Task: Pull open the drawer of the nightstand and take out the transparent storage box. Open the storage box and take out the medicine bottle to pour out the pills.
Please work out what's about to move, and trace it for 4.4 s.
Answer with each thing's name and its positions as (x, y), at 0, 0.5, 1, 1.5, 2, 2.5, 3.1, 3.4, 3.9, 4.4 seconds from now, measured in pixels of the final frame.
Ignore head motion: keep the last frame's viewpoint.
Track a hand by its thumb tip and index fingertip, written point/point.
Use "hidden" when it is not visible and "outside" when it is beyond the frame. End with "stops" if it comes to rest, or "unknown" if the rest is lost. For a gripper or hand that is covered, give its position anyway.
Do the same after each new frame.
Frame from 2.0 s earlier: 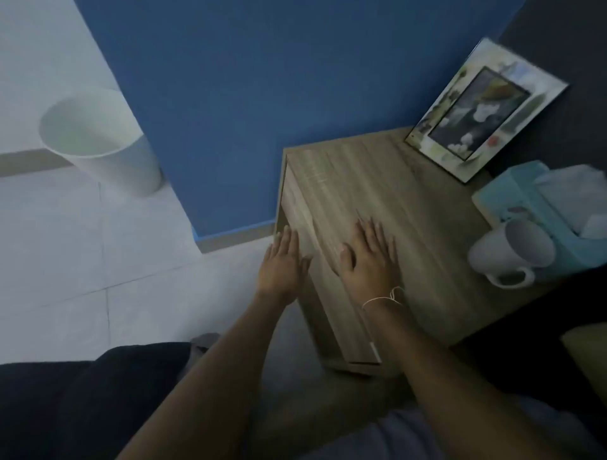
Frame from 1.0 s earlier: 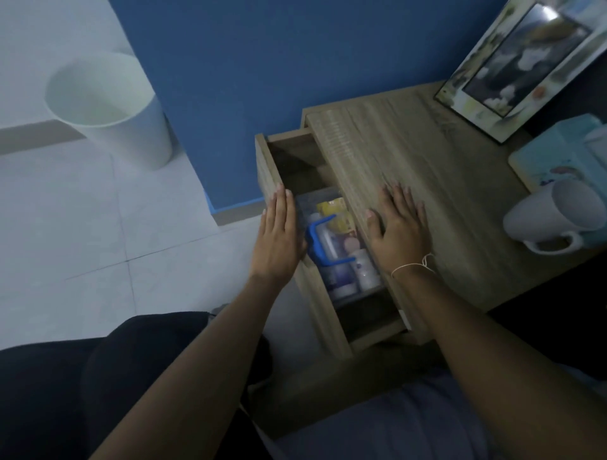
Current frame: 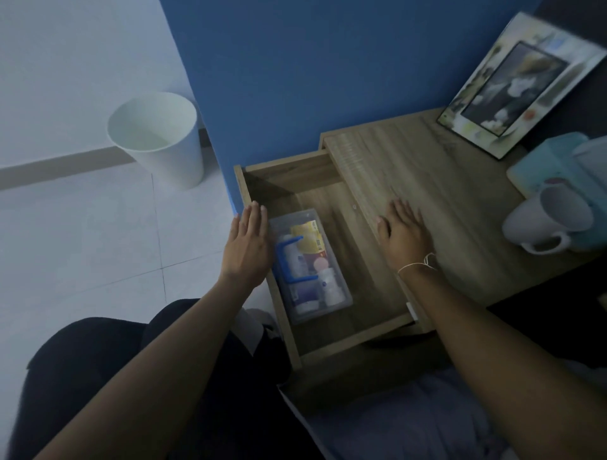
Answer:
transparent storage box with blue handle: (306, 266) (306, 266) (306, 260) (324, 195) (399, 185) (406, 185) (405, 154) (407, 133) stops
left hand: (273, 235)/(262, 204) (314, 213)/(300, 191) (321, 218)/(302, 210) (334, 127)/(306, 126) (388, 134)/(357, 128) (379, 150)/(373, 118) (379, 155)/(391, 121) (381, 137)/(395, 102) (383, 142)/(370, 137) (392, 144)/(383, 153)
right hand: (383, 221)/(392, 204) (289, 278)/(325, 243) (290, 275)/(325, 239) (326, 201)/(360, 142) (418, 174)/(430, 139) (437, 175)/(450, 158) (412, 184)/(432, 158) (418, 154)/(436, 127) (414, 157)/(430, 128) (416, 160)/(429, 131)

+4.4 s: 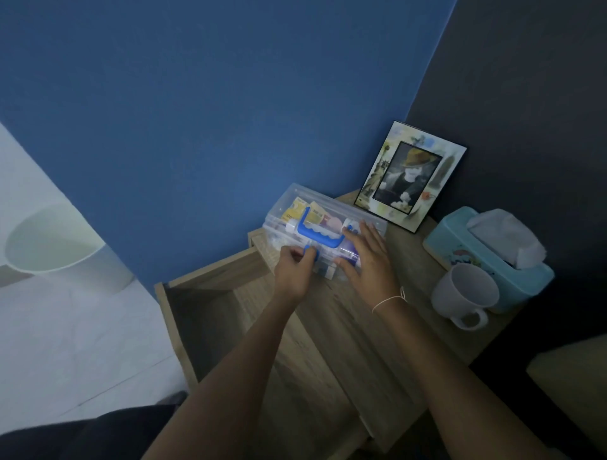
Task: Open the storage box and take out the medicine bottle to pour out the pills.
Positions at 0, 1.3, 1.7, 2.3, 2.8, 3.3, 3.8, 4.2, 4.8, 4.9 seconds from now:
transparent storage box with blue handle: (322, 232) (335, 243) (333, 243) stops
small clear pill jar: hidden hidden hidden hidden hidden hidden (334, 236) (338, 344) (349, 366) (349, 365)
round pink jar cap: (335, 232) (335, 232) (335, 232) (335, 232) (335, 232) (335, 231) (335, 231) (341, 339) (349, 362) (349, 360)
left hand: (313, 246)/(307, 253) (308, 205)/(300, 171) (299, 211)/(292, 187) (319, 273)/(311, 240) (334, 231)/(336, 225) (339, 234)/(330, 229) (339, 231)/(331, 223) (350, 346)/(346, 331) (355, 377)/(355, 353) (358, 373)/(352, 349)
right hand: (338, 257)/(344, 229) (381, 202)/(421, 177) (374, 208)/(410, 187) (370, 306)/(387, 287) (353, 314)/(368, 299) (351, 314)/(370, 294) (351, 317)/(369, 296) (354, 331)/(342, 325) (358, 360)/(341, 360) (357, 362)/(340, 358)

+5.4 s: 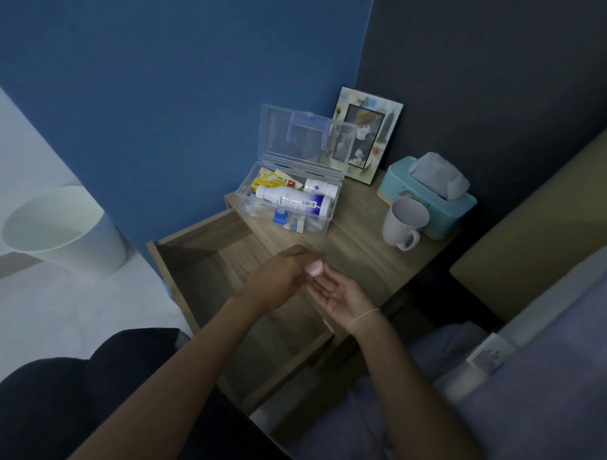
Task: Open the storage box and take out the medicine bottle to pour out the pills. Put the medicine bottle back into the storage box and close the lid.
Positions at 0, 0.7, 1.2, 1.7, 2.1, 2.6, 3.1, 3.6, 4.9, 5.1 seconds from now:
small clear pill jar: (316, 273) (325, 266) (337, 271) (340, 286) (341, 290) stops
round pink jar cap: (314, 267) (323, 260) (309, 255) (319, 278) stops
white mug: (405, 222) (405, 222) (405, 222) (405, 222) (405, 222) (405, 222) (405, 222) (402, 220) (357, 253) (353, 256)
left hand: (312, 274)/(323, 252) (328, 263)/(326, 254) (315, 260)/(313, 245) (323, 275)/(322, 268) (322, 280)/(321, 269) (318, 286)/(325, 268) (309, 259)/(309, 238) (307, 259)/(308, 237) (301, 273)/(304, 242) (297, 264)/(293, 239)
right hand: (320, 267)/(310, 265) (329, 264)/(323, 254) (329, 275)/(334, 261) (333, 287)/(337, 276) (332, 295)/(339, 281) (335, 288)/(350, 269) (393, 232)/(418, 230) (404, 235)/(399, 240) (352, 272)/(376, 268) (360, 264)/(391, 254)

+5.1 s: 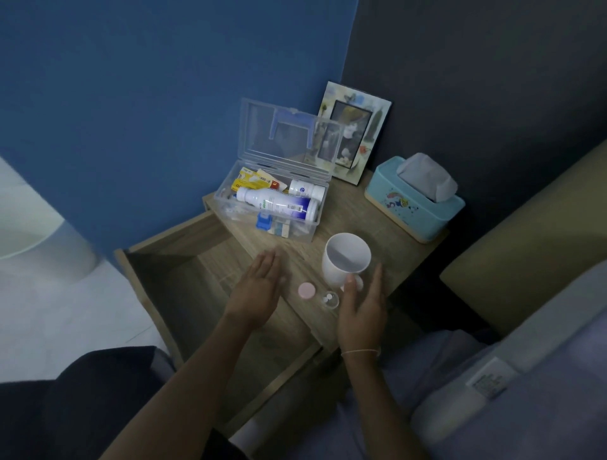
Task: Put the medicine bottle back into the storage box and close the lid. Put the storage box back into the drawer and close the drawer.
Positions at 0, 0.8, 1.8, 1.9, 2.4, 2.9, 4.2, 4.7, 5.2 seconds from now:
left hand: (281, 274)/(277, 246) (258, 161)/(247, 131) (221, 130)/(223, 132) (230, 145)/(221, 139) (236, 193)/(229, 176) (249, 223)/(237, 182) (262, 208)/(249, 189) (265, 222)/(249, 192) (269, 215)/(248, 184)
right hand: (350, 276)/(382, 263) (317, 144)/(343, 119) (319, 168)/(323, 151) (313, 187)/(316, 170) (308, 215)/(312, 198) (299, 197)/(308, 177) (295, 202)/(307, 178) stops

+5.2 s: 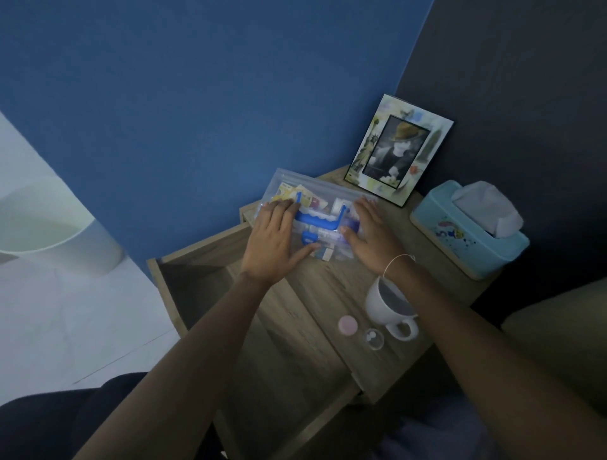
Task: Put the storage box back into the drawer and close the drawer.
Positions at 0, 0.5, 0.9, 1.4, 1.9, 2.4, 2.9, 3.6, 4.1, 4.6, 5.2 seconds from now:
wooden nightstand drawer: (256, 338) (256, 338) (256, 338) (256, 338) (256, 338) (256, 338) (256, 338) (256, 338) (256, 338) (265, 342) (286, 329)
transparent storage box with blue handle: (320, 216) (323, 216) (306, 225) (226, 275) (240, 306) (247, 317) (240, 322) stops
left hand: (316, 240)/(295, 204) (290, 188)/(263, 181) (273, 194)/(247, 187) (196, 240)/(171, 215) (221, 274)/(207, 243) (234, 295)/(226, 267) (236, 293)/(230, 261) (238, 301)/(235, 272) (210, 275)/(190, 248) (183, 277)/(149, 269) (215, 262)/(211, 253)
right hand: (342, 226)/(355, 201) (349, 202)/(371, 198) (335, 207)/(353, 205) (229, 320)/(288, 247) (232, 354)/(282, 307) (240, 362)/(280, 320) (248, 350)/(272, 316) (246, 337)/(265, 307) (258, 273)/(271, 249) (283, 252)/(288, 229) (284, 251)/(289, 229)

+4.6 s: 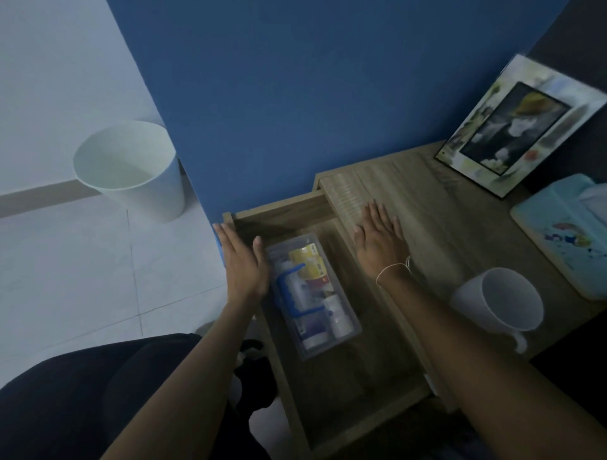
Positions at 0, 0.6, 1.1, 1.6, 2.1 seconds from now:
wooden nightstand drawer: (327, 318) (349, 310) (358, 297) (362, 294) (366, 307)
left hand: (257, 237)/(224, 223) (289, 226)/(283, 216) (323, 224)/(331, 221) (331, 225)/(337, 217) (280, 235)/(271, 211)

